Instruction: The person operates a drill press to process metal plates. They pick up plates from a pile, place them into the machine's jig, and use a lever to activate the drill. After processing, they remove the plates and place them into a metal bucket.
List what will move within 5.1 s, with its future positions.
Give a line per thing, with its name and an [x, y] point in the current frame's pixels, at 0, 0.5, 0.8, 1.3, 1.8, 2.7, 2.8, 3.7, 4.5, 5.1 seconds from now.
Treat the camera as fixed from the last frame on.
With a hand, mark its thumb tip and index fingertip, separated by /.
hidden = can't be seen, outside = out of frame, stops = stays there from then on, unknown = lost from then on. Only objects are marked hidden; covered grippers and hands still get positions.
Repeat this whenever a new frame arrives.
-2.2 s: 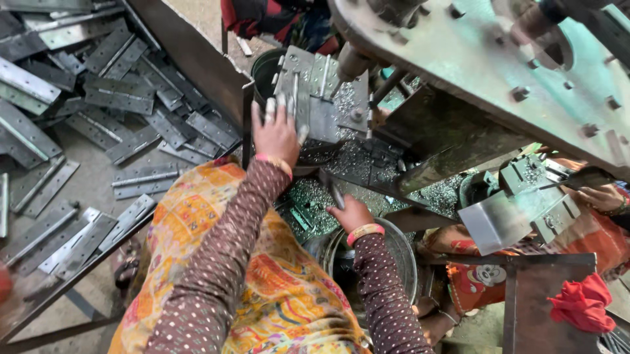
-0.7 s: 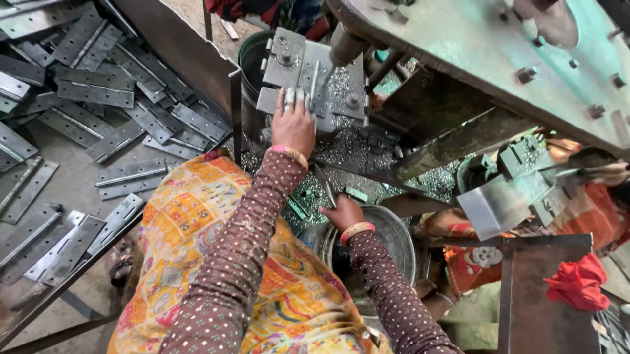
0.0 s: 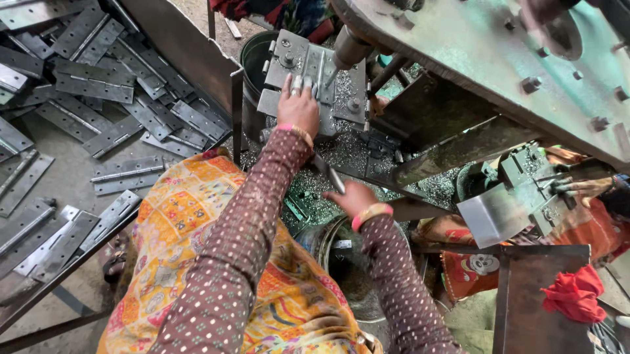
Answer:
metal drill press lever: [334, 179] [325, 188] [337, 178] [338, 177] [336, 176] [334, 173] [332, 182] [327, 186] [330, 182] [329, 178]
steel hinge plate: [319, 77] [314, 65] [316, 114] [307, 93] [307, 106] [314, 93] [314, 89] [318, 75] [318, 63] [318, 63]
left hand: [313, 106]/[307, 105] [308, 92]/[302, 97] [317, 145]/[312, 129] [339, 109]/[336, 103] [321, 126]/[309, 101] [311, 113]/[305, 103] [313, 112]/[305, 103] [318, 108]/[309, 105] [248, 129]/[245, 122] [108, 141]/[109, 137]
right hand: [327, 195]/[345, 195] [318, 208]/[335, 209] [344, 169]/[362, 164] [350, 164]/[371, 159] [343, 169]/[363, 162] [333, 194]/[346, 184] [331, 201]/[343, 193] [321, 205]/[337, 202] [326, 200]/[344, 200] [325, 197]/[341, 195]

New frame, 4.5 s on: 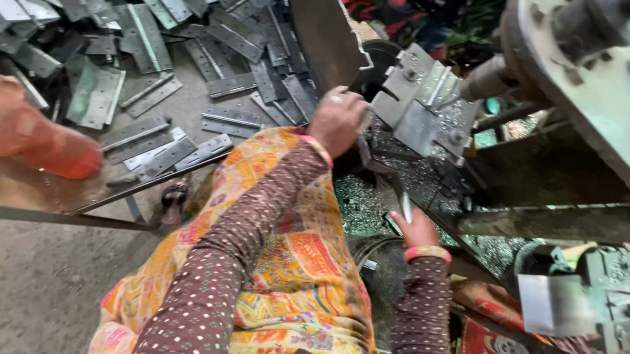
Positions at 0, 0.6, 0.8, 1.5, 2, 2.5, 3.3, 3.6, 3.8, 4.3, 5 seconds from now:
metal drill press lever: [403, 200] [407, 196] [411, 202] [404, 202] [410, 199] [395, 208] [408, 202] [392, 210] [400, 201] [392, 205] [420, 201]
steel hinge plate: [231, 86] [237, 86] [239, 88] [427, 127] [430, 123] [440, 118] [444, 109] [445, 102] [447, 100] [451, 82] [450, 130]
left hand: [365, 119]/[365, 111] [234, 78]/[236, 75] [240, 93]/[242, 91] [425, 146]/[419, 116] [429, 144]/[422, 123] [422, 142]/[420, 132] [427, 137]/[422, 122] [431, 129]/[425, 118] [430, 126]/[423, 123] [431, 111]/[421, 111] [453, 157]/[451, 149]
right hand: [392, 214]/[408, 223] [396, 212]/[410, 217] [398, 215]/[413, 215] [392, 214]/[409, 219] [396, 211]/[415, 214] [381, 224]/[394, 227] [396, 221]/[410, 224] [382, 223]/[396, 228] [386, 219]/[403, 224] [378, 217]/[393, 219] [431, 196]/[452, 202]

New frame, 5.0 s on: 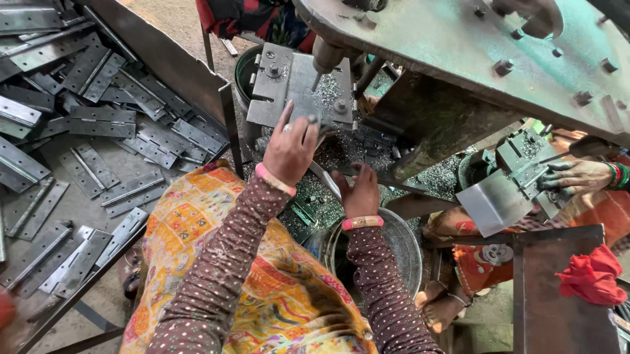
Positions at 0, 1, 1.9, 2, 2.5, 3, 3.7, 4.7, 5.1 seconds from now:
metal drill press lever: [329, 181] [319, 194] [322, 190] [328, 181] [326, 184] [321, 193] [325, 196] [329, 188] [328, 191]
steel hinge plate: [305, 113] [299, 104] [299, 95] [304, 93] [302, 87] [302, 83] [306, 73] stops
steel hinge plate: [152, 148] [152, 148] [152, 148] [152, 148] [152, 148] [152, 148] [152, 148] [138, 152] [253, 101]
left hand: [320, 133]/[315, 128] [300, 126]/[293, 114] [301, 120]/[292, 115] [305, 119]/[297, 114] [301, 115]/[295, 109] [301, 113]/[297, 109] [275, 115]/[272, 107] [135, 166]/[102, 158] [258, 110]/[238, 92]
right hand: [334, 172]/[355, 167] [314, 213]/[331, 208] [317, 211]/[334, 199] [323, 201]/[340, 199] [320, 204]/[338, 194] [315, 212]/[331, 209] [320, 214]/[335, 211] [325, 206]/[341, 203] [323, 207]/[340, 205]

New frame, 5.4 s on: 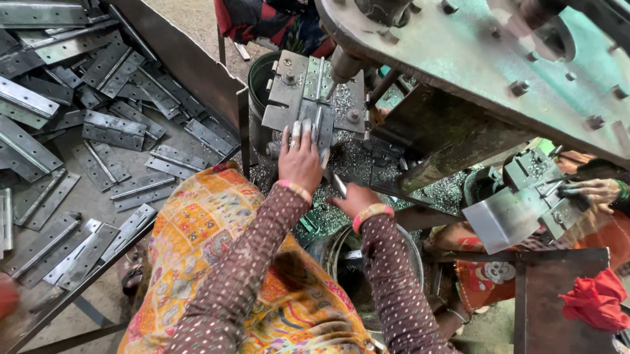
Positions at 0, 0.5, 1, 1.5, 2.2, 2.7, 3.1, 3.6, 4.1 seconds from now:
metal drill press lever: [337, 184] [330, 198] [332, 202] [329, 202] [329, 201] [344, 187] [341, 184] [339, 185] [331, 197]
steel hinge plate: [315, 126] [316, 109] [318, 99] [317, 90] [320, 74] [319, 138] [302, 104] [316, 117] [317, 110]
left hand: [318, 152]/[308, 131] [317, 127]/[309, 114] [321, 120]/[307, 102] [316, 117]/[309, 107] [314, 102]/[310, 100] [320, 158]/[317, 145] [331, 111]/[327, 109] [320, 132]/[313, 116] [318, 126]/[312, 115]
right hand: [329, 201]/[350, 199] [327, 215]/[341, 214] [327, 216]/[343, 214] [324, 216]/[339, 216] [321, 221]/[337, 220] [350, 173]/[366, 170] [353, 172]/[369, 167] [348, 174]/[364, 170] [323, 214]/[340, 205]

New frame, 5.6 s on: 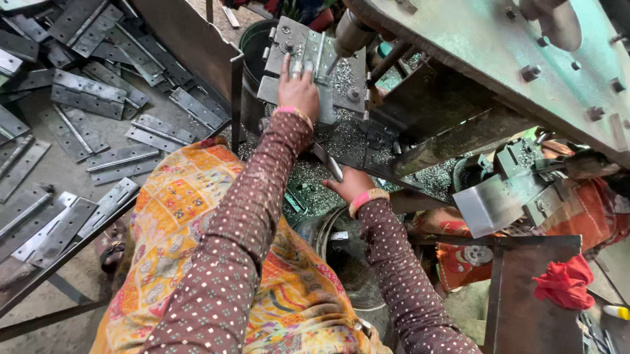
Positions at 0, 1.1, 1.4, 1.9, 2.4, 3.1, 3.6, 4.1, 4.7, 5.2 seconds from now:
metal drill press lever: [333, 167] [323, 168] [327, 170] [333, 176] [334, 169] [332, 184] [338, 170] [336, 171] [333, 170] [329, 174]
steel hinge plate: [319, 59] [322, 44] [322, 44] [322, 44] [322, 44] [322, 44] hidden hidden hidden hidden
steel hinge plate: [89, 94] [57, 82] [60, 97] [311, 107] [322, 91] [318, 80] [325, 70] [322, 60] [319, 60] [318, 71]
left hand: [313, 93]/[305, 98] [114, 90]/[98, 73] [71, 118]/[56, 109] [292, 118]/[277, 99] [322, 111]/[307, 97] [324, 106]/[310, 91] [323, 96]/[316, 92] [317, 88]/[312, 89] [312, 85]/[307, 88] [313, 103]/[306, 104]
right hand: [325, 186]/[345, 184] [317, 185]/[333, 190] [322, 188]/[337, 192] [326, 195]/[343, 194] [329, 189]/[347, 185] [324, 199]/[342, 196] [333, 190]/[351, 187] [329, 189]/[348, 184] [328, 188]/[347, 192] [331, 181]/[346, 183]

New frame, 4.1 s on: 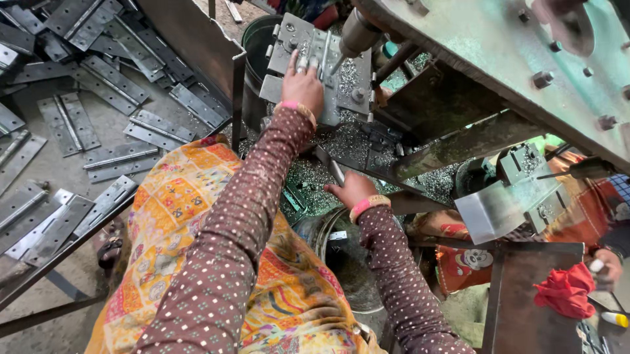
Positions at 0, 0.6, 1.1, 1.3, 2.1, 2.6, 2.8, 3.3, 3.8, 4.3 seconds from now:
metal drill press lever: [335, 170] [332, 169] [327, 173] [334, 171] [336, 176] [329, 181] [327, 177] [324, 184] stops
steel hinge plate: [324, 58] [319, 57] [318, 68] [318, 108] [287, 78] [316, 90] [315, 90] [319, 86] [317, 77] [322, 62]
left hand: [317, 86]/[312, 87] [313, 83]/[307, 86] [313, 101]/[306, 102] [317, 138]/[314, 127] [301, 103]/[278, 83] [314, 105]/[308, 94] [314, 105]/[308, 88] [314, 109]/[311, 99] [316, 98]/[308, 93] [320, 96]/[313, 91]
right hand: [327, 188]/[346, 184] [326, 188]/[344, 191] [329, 181]/[344, 183] [340, 164]/[358, 161] [340, 167]/[360, 163] [317, 193]/[338, 196] [315, 198]/[336, 188] [318, 199]/[332, 197] stops

